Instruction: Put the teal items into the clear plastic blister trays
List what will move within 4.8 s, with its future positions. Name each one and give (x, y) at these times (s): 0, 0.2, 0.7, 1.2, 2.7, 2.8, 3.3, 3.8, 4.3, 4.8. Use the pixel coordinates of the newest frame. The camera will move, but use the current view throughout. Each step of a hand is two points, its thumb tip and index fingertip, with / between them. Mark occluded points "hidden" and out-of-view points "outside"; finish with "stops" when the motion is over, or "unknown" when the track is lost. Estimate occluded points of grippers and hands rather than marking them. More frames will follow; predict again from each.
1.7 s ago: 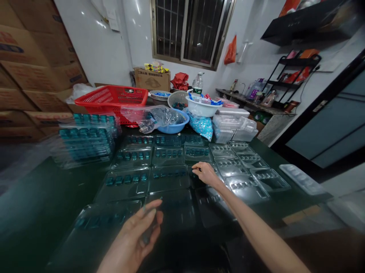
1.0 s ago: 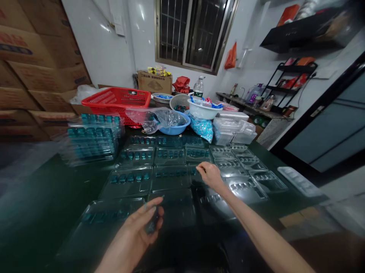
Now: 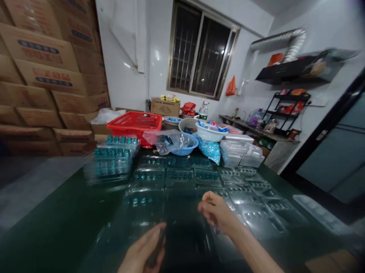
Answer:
small teal plastic piece: hidden hidden (175, 238) (184, 236) (194, 232) (193, 233) (195, 240) (225, 194) (212, 193) (211, 193)
handful of teal plastic pieces: (157, 250) (161, 248) (166, 258) hidden hidden hidden (184, 263) (176, 244) (169, 245) (175, 246)
left hand: (162, 228)/(165, 223) (164, 228)/(165, 225) (172, 229)/(174, 237) (183, 242)/(180, 235) (193, 238)/(195, 237) (195, 239)/(196, 242) (193, 234)/(191, 254) (180, 225)/(182, 219) (175, 228)/(177, 220) (175, 244)/(176, 214)
right hand: (204, 203)/(202, 202) (194, 218)/(188, 222) (177, 248)/(175, 235) (187, 241)/(186, 232) (200, 235)/(198, 230) (198, 238)/(196, 232) (200, 250)/(196, 239) (218, 191)/(215, 190) (213, 191)/(210, 191) (212, 190)/(208, 186)

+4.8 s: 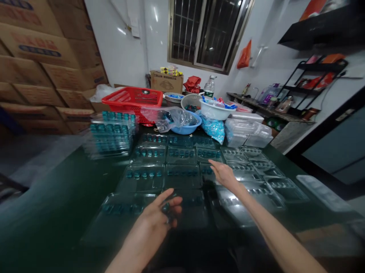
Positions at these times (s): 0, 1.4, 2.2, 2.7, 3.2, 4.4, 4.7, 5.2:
small teal plastic piece: (166, 207) (190, 215) (224, 168) (215, 171) stops
small teal plastic piece: hidden hidden hidden (178, 204) (181, 209) (186, 210) (187, 214) (195, 217)
handful of teal plastic pieces: (169, 218) (180, 231) (179, 211) hidden hidden hidden hidden hidden
left hand: (168, 217)/(172, 190) (188, 211)/(191, 214) (179, 211)/(181, 199) (175, 203)/(180, 194) (181, 208)/(185, 202) (185, 205)/(186, 200) (186, 207)/(189, 202) (190, 209)/(191, 209)
right hand: (210, 168)/(206, 165) (195, 222)/(192, 214) (219, 168)/(217, 165) (218, 169)/(216, 165) (186, 215)/(183, 212) (190, 227)/(186, 233) (197, 227)/(191, 226) (198, 223)/(196, 217)

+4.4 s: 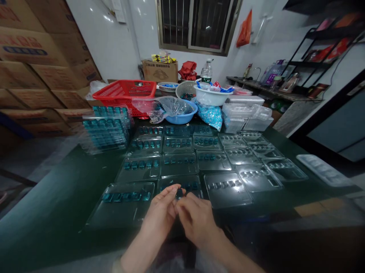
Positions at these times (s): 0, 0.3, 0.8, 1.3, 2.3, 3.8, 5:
small teal plastic piece: (179, 194) (179, 198) (187, 200) (193, 199) (193, 199) (197, 208) hidden
left hand: (178, 190)/(179, 185) (179, 191)/(182, 187) (182, 193)/(185, 193) (189, 202)/(189, 210) (189, 201)/(187, 215) (193, 204)/(195, 214) (191, 200)/(188, 209)
right hand: (183, 208)/(179, 214) (187, 208)/(182, 207) (190, 204)/(188, 200) (195, 202)/(196, 196) (196, 200)/(194, 198) (196, 205)/(203, 209) (199, 224)/(198, 219)

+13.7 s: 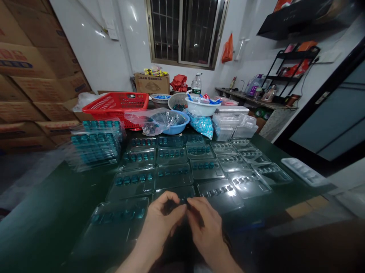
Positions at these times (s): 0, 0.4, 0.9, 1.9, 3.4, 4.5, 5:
small teal plastic piece: (184, 201) (185, 203) (194, 195) (182, 206) (214, 189) hidden (206, 191)
handful of teal plastic pieces: (168, 207) (169, 209) (155, 209) (166, 211) (177, 218) (167, 225) (170, 227)
left hand: (184, 204)/(180, 203) (184, 203)/(181, 208) (164, 189)/(164, 194) (180, 210)/(180, 212) (187, 202)/(189, 207) (175, 200)/(176, 206) (179, 199)/(183, 204)
right hand: (193, 213)/(188, 202) (194, 212)/(187, 202) (199, 198)/(195, 193) (184, 212)/(180, 208) (216, 196)/(212, 188) (195, 201)/(191, 190) (189, 204)/(189, 209)

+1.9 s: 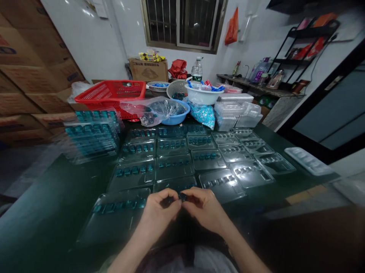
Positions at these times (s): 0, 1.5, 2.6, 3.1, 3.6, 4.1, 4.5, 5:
small teal plastic piece: (182, 197) (216, 180) hidden (208, 182) stops
handful of teal plastic pieces: (167, 202) (177, 209) (167, 216) (171, 218) (173, 222) (171, 225) stops
left hand: (181, 201)/(181, 203) (188, 193)/(190, 198) (176, 191)/(177, 197) (180, 190)/(184, 195) (185, 197)/(185, 200) (187, 202)/(182, 205) (186, 202)/(182, 203) (185, 201)/(185, 202)
right hand: (185, 203)/(180, 200) (217, 186)/(214, 179) (196, 192)/(192, 181) (190, 196)/(190, 200) (191, 194)/(192, 200) (190, 197)/(190, 203) (188, 196)/(189, 203) (190, 194)/(191, 200)

